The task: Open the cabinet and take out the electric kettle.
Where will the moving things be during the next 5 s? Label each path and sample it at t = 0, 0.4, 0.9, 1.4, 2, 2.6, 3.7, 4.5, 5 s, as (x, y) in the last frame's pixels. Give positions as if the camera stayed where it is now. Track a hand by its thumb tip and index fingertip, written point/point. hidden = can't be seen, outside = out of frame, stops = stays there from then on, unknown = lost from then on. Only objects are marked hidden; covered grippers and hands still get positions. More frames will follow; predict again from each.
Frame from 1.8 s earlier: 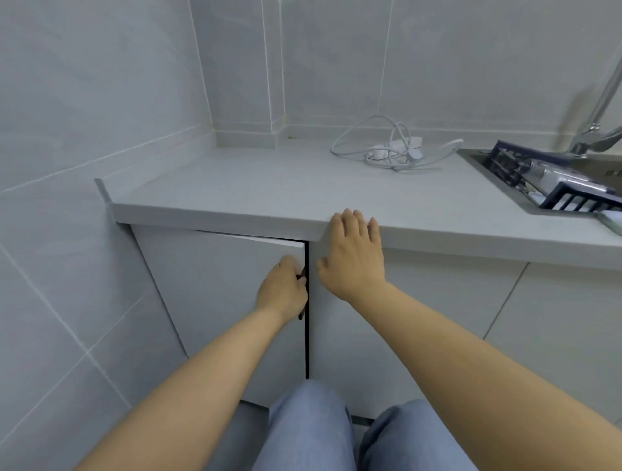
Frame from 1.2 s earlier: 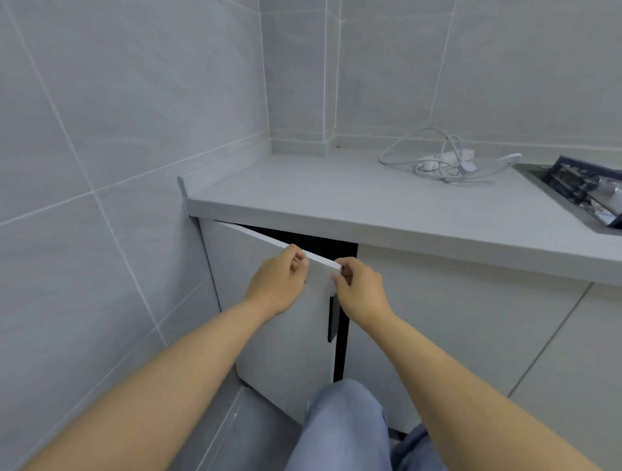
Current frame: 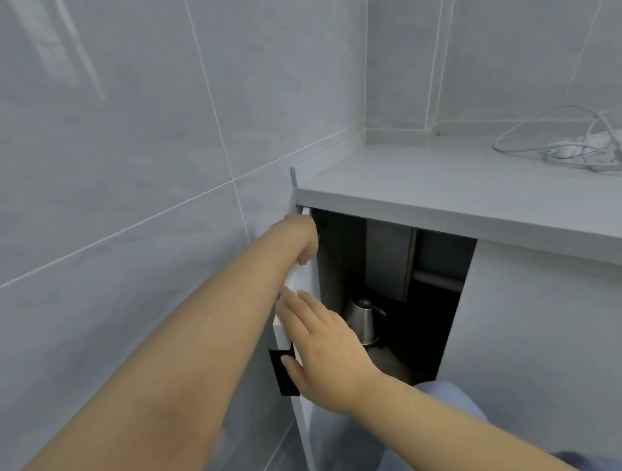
white cabinet door with black handle: (306, 335) (276, 340) (266, 337) (275, 281) stops
left hand: (301, 257)/(297, 249) (264, 249)/(272, 241) (248, 249)/(255, 247) (326, 272)/(327, 249) (350, 301)/(355, 299) (351, 310)/(354, 305) (345, 324)/(349, 321) (355, 350)/(354, 348) (367, 359)/(360, 354)
right hand: (283, 353)/(276, 301) (237, 348)/(222, 304) (304, 326)/(295, 295) (359, 327)/(359, 294) (383, 312)/(385, 297) (376, 315)/(383, 303) (359, 331)/(368, 328) (373, 329)/(374, 327) (380, 326)/(379, 325)

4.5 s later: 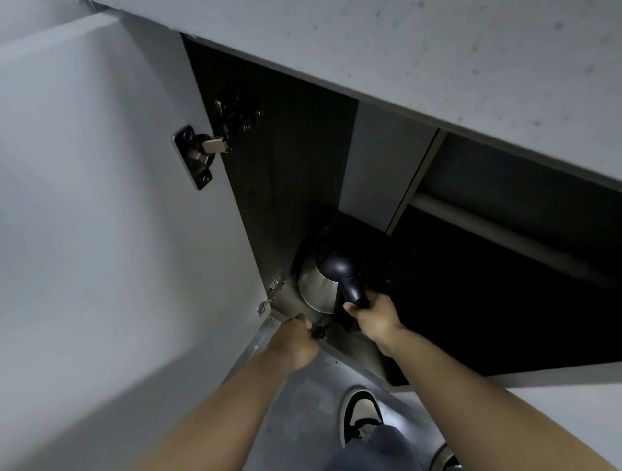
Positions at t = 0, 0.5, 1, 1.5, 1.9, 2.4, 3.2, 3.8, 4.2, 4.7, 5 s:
steel electric kettle with black handle: (328, 276) (331, 279) (328, 281) (330, 269) (337, 263) (374, 260) (404, 268) (392, 314) (386, 331) (414, 301) (410, 273)
left hand: (309, 338)/(309, 328) (327, 340)/(318, 324) (326, 347)/(321, 331) (351, 324)/(348, 310) (373, 338)/(370, 309) (428, 350)/(413, 301) (454, 356)/(451, 301) (424, 366)/(443, 304) (317, 374)/(313, 360) (383, 367)/(398, 360) (405, 369)/(412, 347)
right hand: (344, 305)/(346, 298) (356, 311)/(356, 307) (357, 309)/(356, 305) (357, 301)/(357, 300) (369, 304)/(368, 300) (408, 303)/(403, 291) (460, 336)/(455, 291) (450, 350)/(441, 308) (454, 349)/(444, 311) (488, 339)/(495, 291) (525, 320)/(536, 271)

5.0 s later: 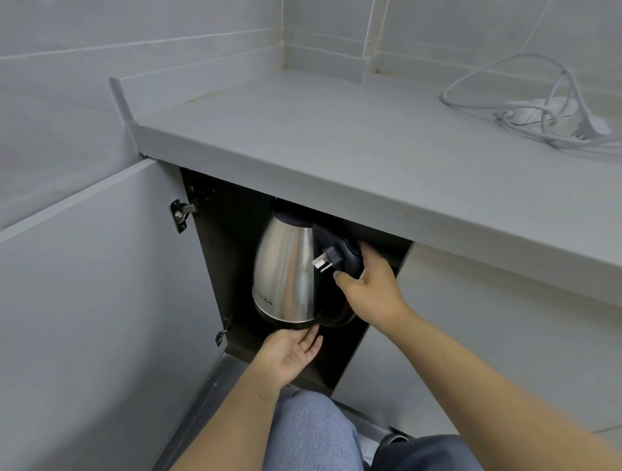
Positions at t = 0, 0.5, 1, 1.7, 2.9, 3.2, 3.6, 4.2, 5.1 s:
white cabinet door with black handle: (102, 316) (102, 316) (102, 316) (102, 316) (102, 316) (102, 316) (102, 316) (102, 316) (102, 354)
steel electric kettle with black handle: (298, 266) (300, 265) (307, 276) (309, 279) (303, 316) (313, 337) (337, 377) outside (337, 466)
round black kettle base with cord and plug: hidden hidden (241, 327) (235, 341) (205, 388) (200, 420) outside outside outside
left hand: (311, 333)/(316, 321) (293, 316)/(313, 314) (263, 321)/(266, 317) (264, 311)/(274, 309) (319, 343)/(308, 345) (327, 361)/(322, 372) (332, 426)/(313, 433) outside (67, 304)/(40, 256)
right hand: (335, 271)/(333, 248) (340, 270)/(337, 250) (348, 288)/(341, 264) (349, 285)/(348, 267) (324, 304)/(335, 276) (336, 315)/(352, 288) (371, 354)/(392, 316) (448, 435)/(482, 375) (405, 444)/(457, 347)

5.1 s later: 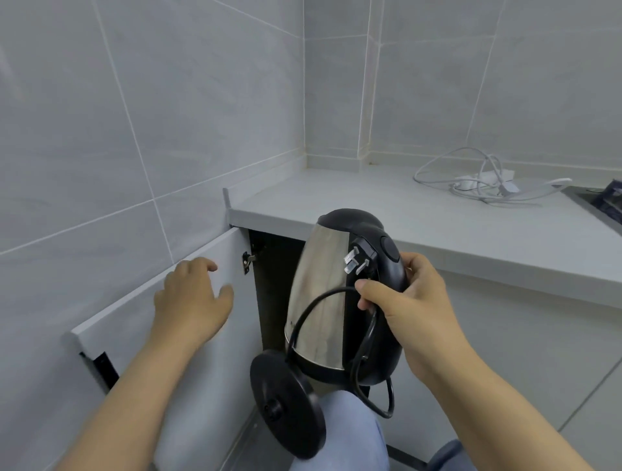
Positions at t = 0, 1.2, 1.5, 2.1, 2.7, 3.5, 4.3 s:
white cabinet door with black handle: (190, 364) (261, 368) (281, 350) (295, 336) (296, 324) (307, 300) (307, 300)
steel electric kettle with black handle: (340, 296) (377, 287) (431, 276) (503, 249) (549, 214) (544, 129) (494, 99)
round black kettle base with cord and plug: (287, 404) (318, 428) (360, 435) (435, 400) (486, 364) (485, 264) (452, 220)
left hand: (226, 283)/(212, 265) (276, 316)/(270, 304) (342, 314)/(326, 280) (376, 303)/(345, 247) (396, 285)/(375, 230) (386, 269)/(371, 242) (375, 264)/(377, 239)
right hand: (357, 282)/(372, 259) (396, 272)/(415, 242) (455, 260)/(477, 230) (544, 228)/(571, 200) (599, 180)/outside (603, 80)/outside (534, 55)/(550, 44)

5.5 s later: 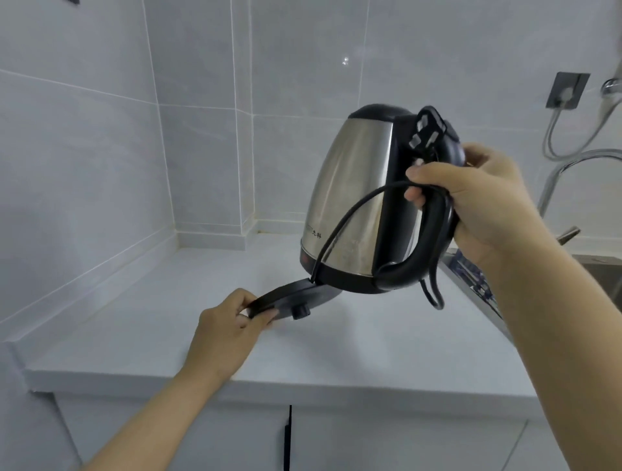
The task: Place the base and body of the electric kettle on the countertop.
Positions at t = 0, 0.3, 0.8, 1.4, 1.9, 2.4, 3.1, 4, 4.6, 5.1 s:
steel electric kettle with black handle: (373, 200) (390, 199) (379, 235) (372, 269) stops
round black kettle base with cord and plug: (293, 299) (291, 304) (268, 318) (280, 330) (281, 333) (282, 335) stops
left hand: (274, 309)/(262, 313) (265, 289)/(258, 291) (242, 289)/(237, 309) (250, 299)/(247, 315) (248, 303)/(245, 309) (250, 306)/(247, 311) (258, 307)/(253, 294) (385, 296)/(390, 285) (415, 313)/(412, 282) (434, 319)/(408, 289)
right hand: (407, 172)/(420, 154) (426, 165)/(437, 155) (409, 209)/(418, 198) (395, 260)/(406, 243) (400, 273)/(398, 263) (407, 295)/(388, 295) (409, 304)/(390, 298) (414, 306)/(401, 315) (419, 304)/(406, 304) (418, 309)/(404, 309)

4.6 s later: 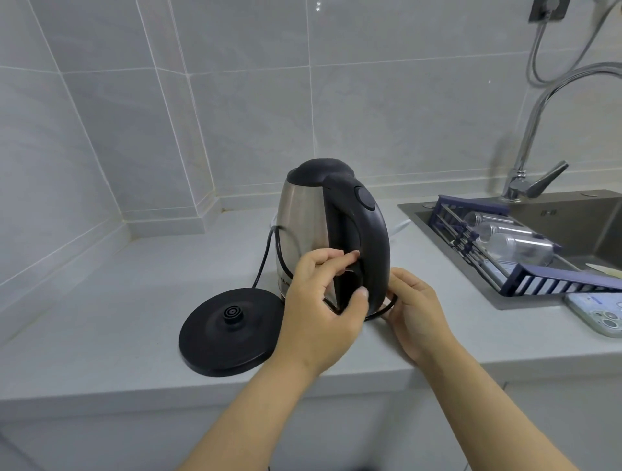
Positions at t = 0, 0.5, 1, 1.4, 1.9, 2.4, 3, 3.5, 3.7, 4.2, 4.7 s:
left hand: (365, 289)/(361, 253) (390, 292)/(358, 261) (354, 268)/(352, 263) (355, 266)/(363, 253) (387, 294)/(366, 274) (365, 339)/(373, 326) (288, 301)/(298, 296) (208, 259)/(215, 256) (186, 254)/(194, 253) (159, 263)/(169, 258) (181, 290)/(185, 278)
right hand: (377, 275)/(365, 276) (376, 280)/(364, 282) (374, 275)/(362, 277) (377, 267)/(370, 271) (419, 270)/(411, 284) (358, 318)/(357, 322) (300, 296)/(294, 283) (218, 319)/(234, 307) (209, 311)/(228, 301) (222, 308)/(228, 291) (228, 305)/(218, 295)

